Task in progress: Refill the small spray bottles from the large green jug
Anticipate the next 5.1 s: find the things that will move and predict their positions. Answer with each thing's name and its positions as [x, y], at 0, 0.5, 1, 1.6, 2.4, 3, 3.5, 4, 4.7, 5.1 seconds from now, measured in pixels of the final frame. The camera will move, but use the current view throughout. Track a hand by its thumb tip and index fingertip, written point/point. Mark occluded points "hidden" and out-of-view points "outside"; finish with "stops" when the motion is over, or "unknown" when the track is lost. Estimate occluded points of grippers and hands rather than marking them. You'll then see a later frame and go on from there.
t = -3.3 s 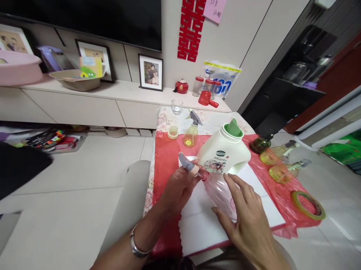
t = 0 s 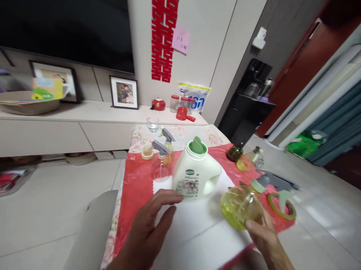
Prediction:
smooth yellow spray bottle: [240, 208] outside [238, 227] [221, 146] [214, 127] [211, 123] [225, 148] [205, 227] [180, 238] [174, 243]
grey spray head with green collar: [274, 184] [214, 249] [91, 195] [136, 210] [140, 208] [138, 208] [134, 206] [131, 194] [138, 216] [138, 215]
left hand: [174, 209]/[181, 201] outside/[224, 240] [117, 200]/[133, 178] [149, 212]/[158, 199] [153, 212]/[159, 199] [152, 213]/[159, 199] [152, 207]/[155, 196] [145, 191]/[147, 186] [165, 213]/[167, 201] [162, 216]/[168, 203]
right hand: [248, 218]/[245, 190] [214, 231]/[201, 218] [241, 223]/[245, 184] [231, 152]/[220, 129] [217, 138]/[202, 132] [217, 134]/[198, 131] [232, 153]/[226, 129] [219, 232]/[209, 201] [193, 242]/[191, 205] [190, 251]/[189, 211]

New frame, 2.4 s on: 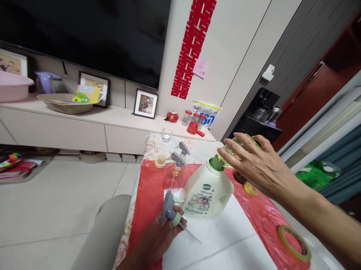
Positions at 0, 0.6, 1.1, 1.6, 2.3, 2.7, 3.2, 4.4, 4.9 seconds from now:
smooth yellow spray bottle: [237, 151] [236, 148] [244, 168] [223, 239] [208, 241] [203, 245] [199, 241] stops
grey spray head with green collar: [170, 211] [170, 211] [166, 208] [161, 194] [177, 212] [177, 211] [168, 203] stops
left hand: [170, 219]/[174, 208] [169, 220]/[174, 207] [171, 214]/[171, 204] [165, 198]/[166, 193] [185, 221]/[184, 210] [183, 224]/[185, 212] [177, 214]/[178, 207] [178, 216]/[178, 205] [179, 212]/[178, 207]
right hand: [235, 158]/[222, 152] [237, 156]/[220, 151] [246, 173]/[242, 152] [229, 252]/[221, 217] [206, 255]/[207, 217] [204, 264]/[205, 223] [212, 268]/[221, 221] [217, 254]/[213, 223] [221, 261]/[217, 224]

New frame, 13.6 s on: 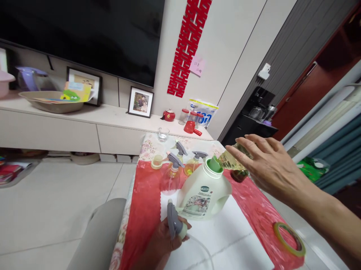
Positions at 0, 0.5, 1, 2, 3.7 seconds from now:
ribbed yellow spray bottle: [234, 158] [238, 148] [240, 151] [219, 243] [203, 251]
grey spray head with pale green collar: [171, 216] [175, 223] [170, 218] [157, 208] [173, 216]
right hand: [245, 158]/[229, 149] [240, 153]/[223, 148] [243, 156]/[227, 149] [220, 258]/[220, 219] [222, 230]/[205, 225]

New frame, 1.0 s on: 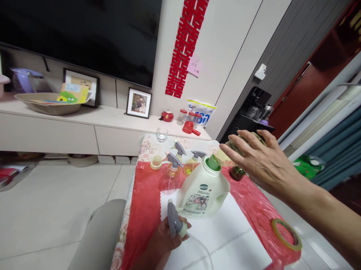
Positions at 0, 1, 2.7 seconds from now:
ribbed yellow spray bottle: [237, 150] [218, 240] [203, 248]
grey spray head with pale green collar: [170, 216] [157, 206] [173, 214]
right hand: [240, 155]/[224, 147] [219, 254]/[219, 217] [221, 227]/[204, 223]

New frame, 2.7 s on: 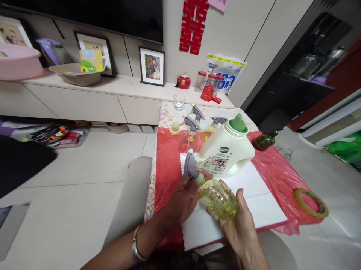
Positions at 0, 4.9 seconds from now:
grey spray head with pale green collar: [191, 170] [242, 123]

